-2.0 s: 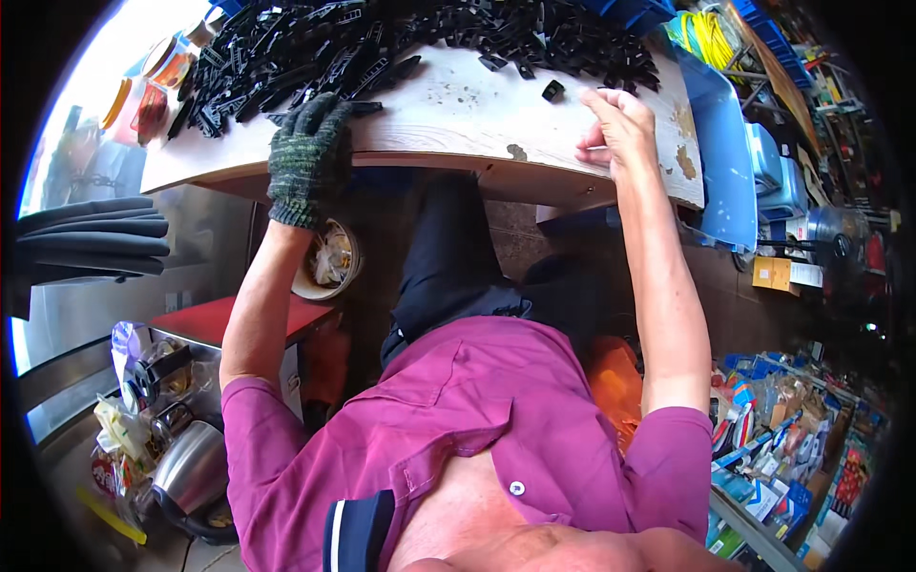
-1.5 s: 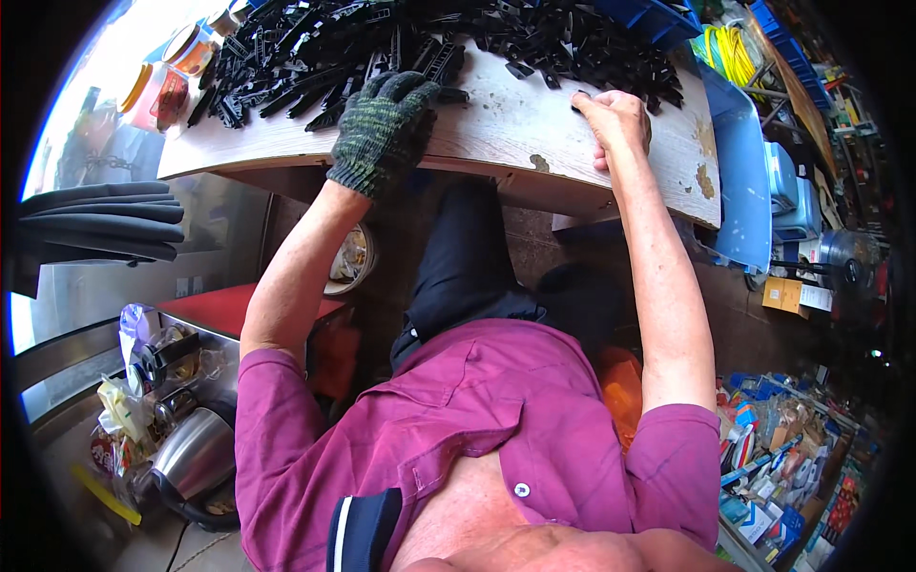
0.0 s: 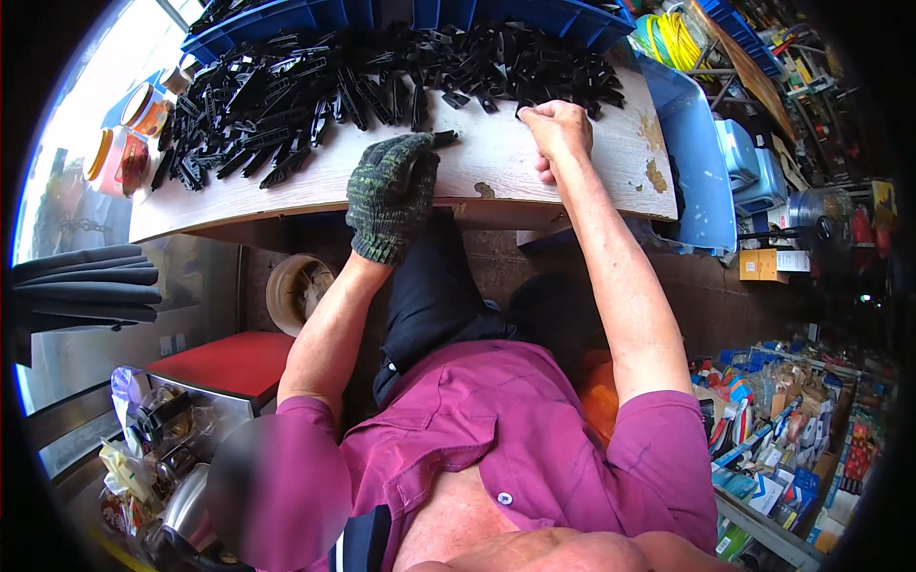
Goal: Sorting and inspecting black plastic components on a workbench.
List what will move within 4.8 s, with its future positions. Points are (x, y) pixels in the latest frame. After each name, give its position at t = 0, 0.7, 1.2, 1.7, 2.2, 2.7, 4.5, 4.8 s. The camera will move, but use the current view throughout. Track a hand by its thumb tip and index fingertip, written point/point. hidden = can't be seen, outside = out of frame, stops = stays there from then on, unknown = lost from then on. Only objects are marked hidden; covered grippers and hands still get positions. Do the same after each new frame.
long black plastic part: (437, 140) hidden hidden (455, 135) (458, 137) (513, 164) (609, 141) (674, 148)
small black plastic clip: (522, 110) (484, 158) (490, 157) (475, 163) (503, 155) (527, 150) hidden hidden
long black plastic part: hidden hidden hidden hidden hidden hidden (295, 167) (321, 157)
left hand: (430, 159)/(425, 141) (473, 162)/(481, 126) (484, 158)/(484, 143) (475, 167)/(478, 160) (450, 148)/(437, 141) (497, 168)/(499, 156) (294, 174)/(280, 157) (305, 180)/(299, 162)
right hand: (525, 111)/(533, 117) (497, 156)/(493, 166) (513, 142)/(491, 143) (491, 153)/(483, 161) (523, 136)/(509, 163) (550, 133)/(530, 150) (626, 137)/(604, 161) (693, 140)/(675, 151)

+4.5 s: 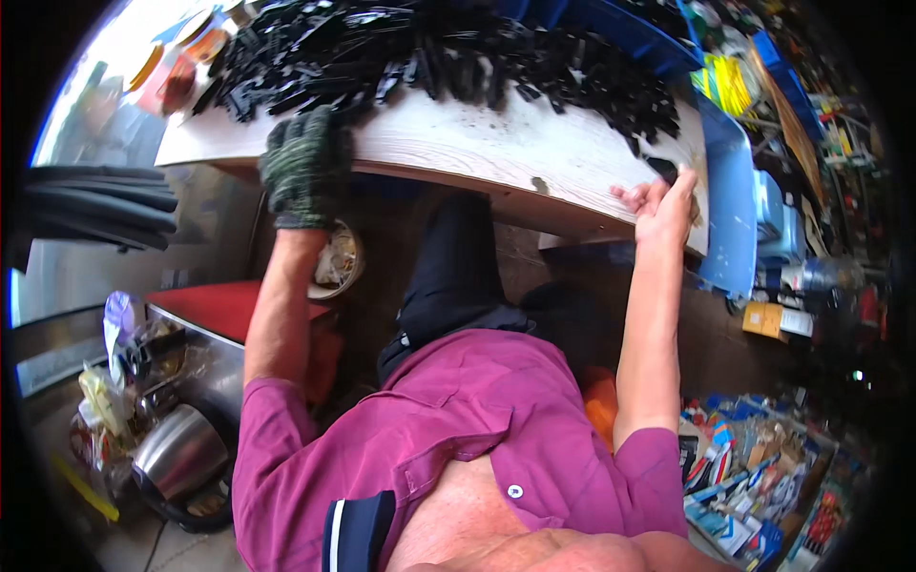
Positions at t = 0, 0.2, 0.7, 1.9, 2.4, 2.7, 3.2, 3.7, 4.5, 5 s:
long black plastic part: (661, 169) (716, 190) hidden hidden hidden hidden hidden hidden hidden hidden
long black plastic part: (355, 117) (382, 115) (432, 125) (474, 131) (482, 125) (549, 174) (573, 180) (594, 185) hidden hidden
small black plastic clip: hidden hidden hidden (546, 157) (565, 162) (579, 157) hidden hidden hidden hidden
left hand: (354, 124)/(343, 103) (361, 133)/(359, 114) (426, 130)/(419, 115) (544, 153)/(537, 139) (472, 140)/(459, 117) (529, 178)/(531, 157) (566, 172)/(563, 149) (564, 182)/(570, 157) (499, 118)/(500, 98) (486, 96)/(481, 70)
right hand: (678, 168)/(653, 185) (735, 186)/(716, 193) (623, 141)/(637, 148) (556, 159)/(544, 159) (580, 148)/(565, 170) (600, 146)/(576, 160) (589, 157)/(577, 175) (627, 172)/(615, 189) (653, 139)/(659, 154) (649, 137)/(653, 144)

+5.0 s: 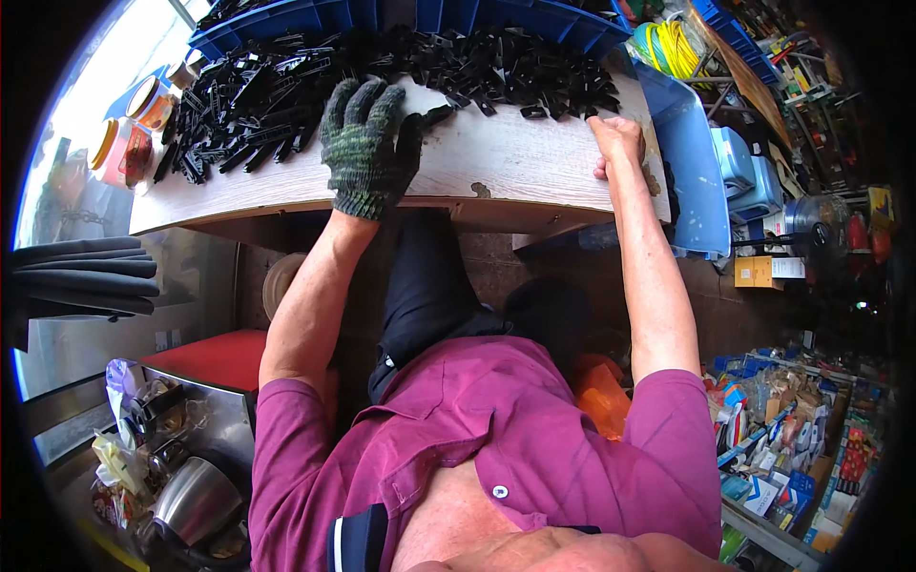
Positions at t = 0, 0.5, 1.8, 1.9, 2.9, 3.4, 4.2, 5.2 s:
long black plastic part: (434, 117) (430, 119) (430, 119) (430, 119) (432, 136) (433, 145) (533, 165) (563, 161)
small black plastic clip: (591, 114) (595, 122) (558, 138) (557, 139) (554, 151) (547, 148) (553, 157) hidden
left hand: (413, 117)/(402, 93) (489, 160)/(485, 142) (554, 153)/(544, 126) (555, 154)/(544, 126) (462, 159)/(444, 152) (430, 161)/(423, 153) (503, 173)/(523, 154) (553, 164)/(551, 152)
right hand: (591, 118)/(597, 124) (595, 121)/(598, 129) (566, 135)/(554, 154) (566, 136)/(554, 155) (566, 141)/(552, 161) (563, 137)/(549, 159) (563, 149)/(558, 172) (574, 156)/(572, 181)

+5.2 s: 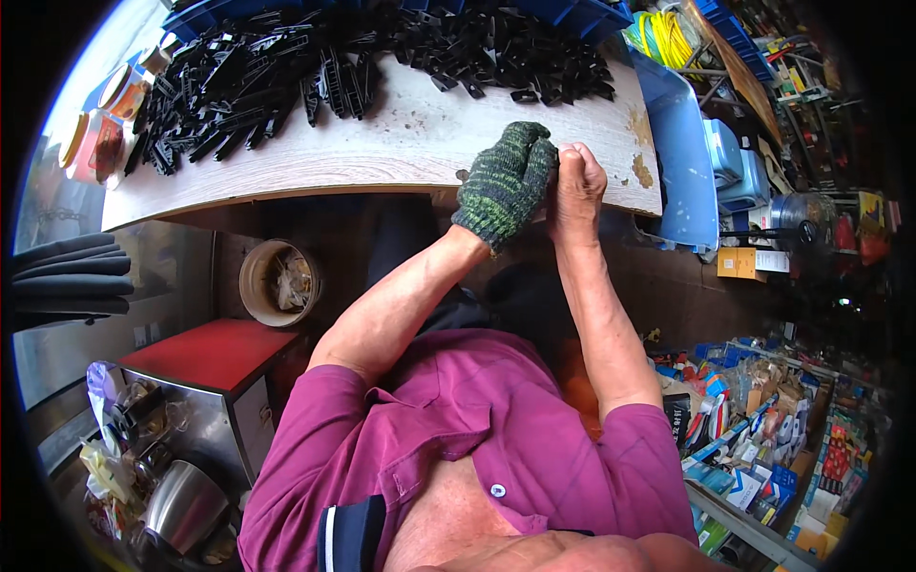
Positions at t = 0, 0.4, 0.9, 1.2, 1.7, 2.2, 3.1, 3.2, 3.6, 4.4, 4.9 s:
small black plastic clip: hidden hidden (475, 95) (514, 128) (527, 136) (532, 135) (537, 136) (534, 136) (540, 146) hidden hidden
long black plastic part: hidden hidden hidden hidden hidden (389, 80) (519, 149) (517, 148) (536, 164) hidden hidden
left hand: (543, 151)/(542, 139) (487, 104)/(473, 81) (470, 102)/(466, 92) (506, 130)/(504, 114) (447, 110)/(424, 79) (386, 89)/(386, 64) (502, 144)/(501, 138) (502, 143)/(501, 137) (524, 142)/(521, 126) (468, 105)/(476, 93) (503, 121)/(507, 91)
right hand: (566, 144)/(563, 169) (597, 138)/(582, 159) (633, 116)/(607, 128) (529, 119)/(509, 141) (542, 126)/(529, 151) (552, 124)/(536, 156) (555, 129)/(545, 153) (551, 130)/(544, 155) (549, 135)/(547, 161) (581, 115)/(578, 119) (511, 110)/(505, 113)

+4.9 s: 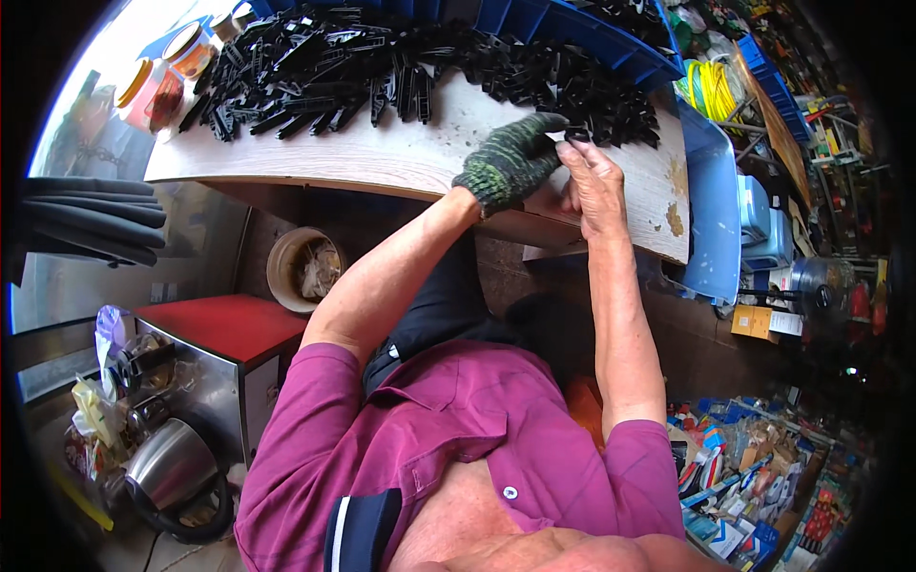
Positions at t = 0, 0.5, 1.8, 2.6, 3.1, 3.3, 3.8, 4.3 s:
small black plastic clip: (575, 136) (566, 163) (577, 167) hidden hidden hidden hidden hidden
long black plastic part: hidden hidden (484, 104) (484, 104) (488, 119) (489, 124) (492, 137) (483, 135)
left hand: (554, 154)/(561, 126) (559, 168)/(547, 149) (526, 170)/(527, 160) (570, 180)/(573, 159) (473, 116)/(490, 96) (484, 121)/(495, 101) (488, 141)/(486, 130) (535, 173)/(533, 141)
right hand: (564, 144)/(557, 146) (578, 148)/(567, 171) (594, 158)/(577, 179) (597, 168)/(588, 191) (690, 175)/(684, 180) (627, 152)/(630, 149) (573, 136)/(586, 122) (571, 141)/(567, 150)

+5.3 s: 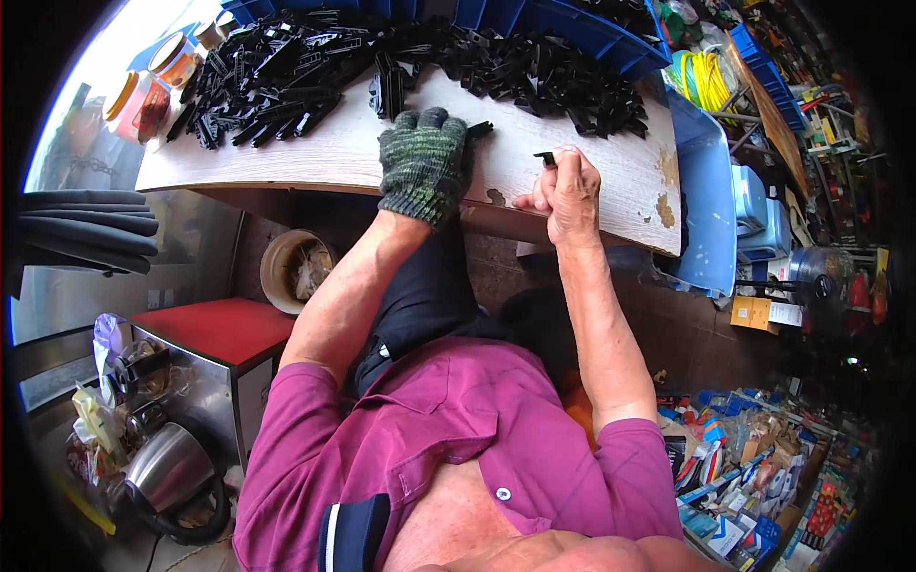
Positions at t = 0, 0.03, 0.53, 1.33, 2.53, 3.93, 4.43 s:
long black plastic part: (475, 132) (478, 132) (543, 170) hidden hidden hidden hidden
long black plastic part: hidden hidden hidden hidden (414, 83) (437, 105) (437, 105)
small black plastic clip: hidden hidden hidden hidden (603, 134) hidden (539, 146)
left hand: (465, 141)/(450, 125) (466, 142)/(455, 127) (530, 167)/(530, 159) (551, 183)/(550, 152) (407, 98)/(410, 79) (479, 147)/(469, 114) (531, 172)/(524, 147)
right hand: (560, 144)/(549, 165) (562, 144)/(550, 165) (577, 150)/(557, 162) (579, 160)/(571, 181) (588, 130)/(601, 123) (571, 137)/(576, 137) (536, 146)/(533, 149)

